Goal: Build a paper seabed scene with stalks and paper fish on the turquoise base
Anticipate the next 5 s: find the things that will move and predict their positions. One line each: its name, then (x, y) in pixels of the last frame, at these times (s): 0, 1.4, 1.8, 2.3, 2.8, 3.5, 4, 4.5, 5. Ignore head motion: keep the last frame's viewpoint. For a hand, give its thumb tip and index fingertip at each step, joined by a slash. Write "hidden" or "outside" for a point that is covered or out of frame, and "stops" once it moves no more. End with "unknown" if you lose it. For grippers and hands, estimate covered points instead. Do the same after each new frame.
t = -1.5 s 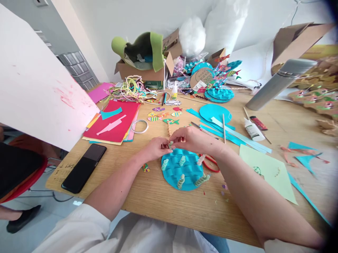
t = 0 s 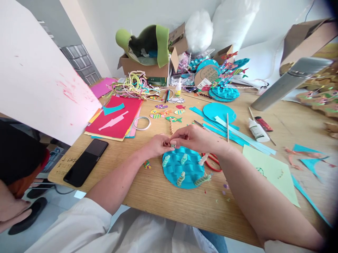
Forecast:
turquoise woven round base: (184, 168) (182, 165) (180, 163) stops
orange twisted paper stalk: (172, 129) (172, 129) (172, 129) (172, 129) (172, 125) (173, 119) (169, 132) (177, 125) (185, 137)
left hand: (175, 150)/(173, 150) (175, 151)/(176, 147) (175, 147)/(174, 145) (165, 145)/(174, 138) (161, 142)/(171, 134) (165, 128)/(166, 125) (161, 124)/(161, 125) (166, 127)/(165, 121) (172, 120)/(178, 129)
right hand: (172, 142)/(171, 146) (177, 134)/(179, 142) (177, 134)/(179, 142) (180, 130)/(182, 138) (169, 128)/(175, 132) (172, 119)/(173, 123) (169, 131)/(168, 135) (177, 126)/(177, 129) (185, 138)/(187, 140)

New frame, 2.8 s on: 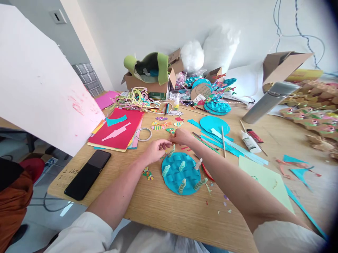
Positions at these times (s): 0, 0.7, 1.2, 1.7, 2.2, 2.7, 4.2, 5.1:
orange twisted paper stalk: (172, 136) (174, 131) (170, 143) (178, 137) (185, 148) stops
left hand: (163, 152)/(172, 145) (167, 140)/(167, 137) (163, 136)/(163, 137) (168, 139)/(167, 133) (173, 132)/(179, 140) (184, 146)/(184, 141) (185, 153)/(185, 149) (182, 152)/(183, 150)
right hand: (169, 139)/(175, 143) (173, 132)/(173, 135) (170, 142)/(169, 146) (178, 138)/(178, 141) (185, 149)/(187, 151) stops

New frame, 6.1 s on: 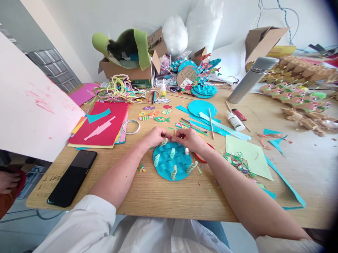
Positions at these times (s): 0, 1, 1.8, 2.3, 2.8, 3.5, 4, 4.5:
left hand: (170, 142)/(173, 140) (173, 143)/(173, 142) (171, 143)/(172, 143) (172, 143)/(172, 143) (172, 143)/(173, 142) (164, 117)/(172, 129) (175, 133)/(177, 132) (180, 136)/(179, 134)
right hand: (172, 140)/(175, 142) (172, 141)/(175, 142) (172, 141)/(177, 144) (172, 141)/(175, 142) (173, 141)/(176, 143) (173, 141)/(175, 141) (175, 136)/(173, 132) (175, 133)/(175, 132)

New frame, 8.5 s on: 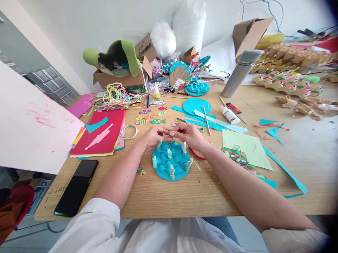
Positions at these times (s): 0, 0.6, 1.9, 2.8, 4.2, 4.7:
turquoise woven round base: (171, 160) (171, 160) (171, 160) (171, 160) (172, 162) (172, 153)
light green twisted paper stalk: (160, 142) (160, 142) (160, 142) (160, 142) (158, 143) (160, 133)
orange twisted paper stalk: (171, 138) (170, 138) (170, 137) (171, 137) (171, 136) (173, 130)
left hand: (175, 141)/(175, 136) (176, 141)/(175, 137) (172, 136)/(173, 133) (160, 142)/(160, 139) (161, 178)/(150, 153) (159, 168)/(149, 142)
right hand: (169, 134)/(171, 135) (168, 133)/(172, 136) (171, 132)/(169, 134) (176, 125)/(174, 129) (178, 134)/(182, 143) (180, 130)/(185, 138)

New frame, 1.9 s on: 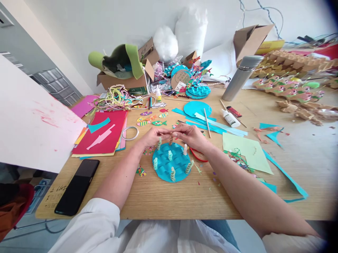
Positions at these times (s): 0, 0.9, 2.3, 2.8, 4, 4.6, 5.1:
turquoise woven round base: (172, 162) (172, 162) (173, 164) (172, 155) (172, 132) stops
light green twisted paper stalk: (160, 143) (160, 143) (159, 145) (161, 135) hidden hidden hidden
orange twisted paper stalk: (171, 138) (172, 139) (172, 138) (174, 132) (176, 115) stops
left hand: (173, 138)/(174, 135) (161, 143)/(161, 140) (161, 179)/(151, 154) (160, 169)/(150, 143) (161, 142)/(154, 119) (163, 143)/(157, 122) (165, 143)/(159, 123)
right hand: (172, 134)/(170, 135) (177, 127)/(175, 131) (179, 136)/(183, 145) (181, 132)/(185, 140) (187, 115)/(186, 121) (196, 144)/(203, 144) (208, 151)/(209, 154)

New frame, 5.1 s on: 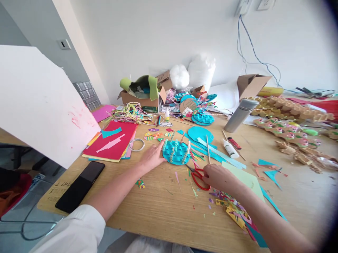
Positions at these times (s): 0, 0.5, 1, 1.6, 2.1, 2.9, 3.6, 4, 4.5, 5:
red-handled scissors: (198, 176) (198, 176) (199, 182) (188, 191) (179, 180) (200, 175) (203, 161) (202, 163) stops
white tape roll: (137, 145) (137, 145) (138, 144) (137, 135) (151, 148) (135, 146) (134, 146) (134, 148) (135, 148) (131, 147)
left hand: (167, 161)/(165, 140) (156, 156)/(156, 147) (141, 150)/(142, 152) (138, 138)/(138, 140) (153, 154)/(152, 156) (140, 150)/(142, 152) (139, 150)/(139, 153) (138, 153)/(140, 153) (139, 153)/(139, 152) (156, 143)/(156, 141)
right hand: (207, 176)/(208, 180) (203, 177)/(208, 181) (208, 187)/(210, 188) (194, 204)/(193, 199) (166, 179)/(175, 184) (198, 175)/(199, 176) (202, 159)/(209, 165) (201, 160)/(208, 167) (201, 163)/(207, 168) (210, 149)/(213, 155)

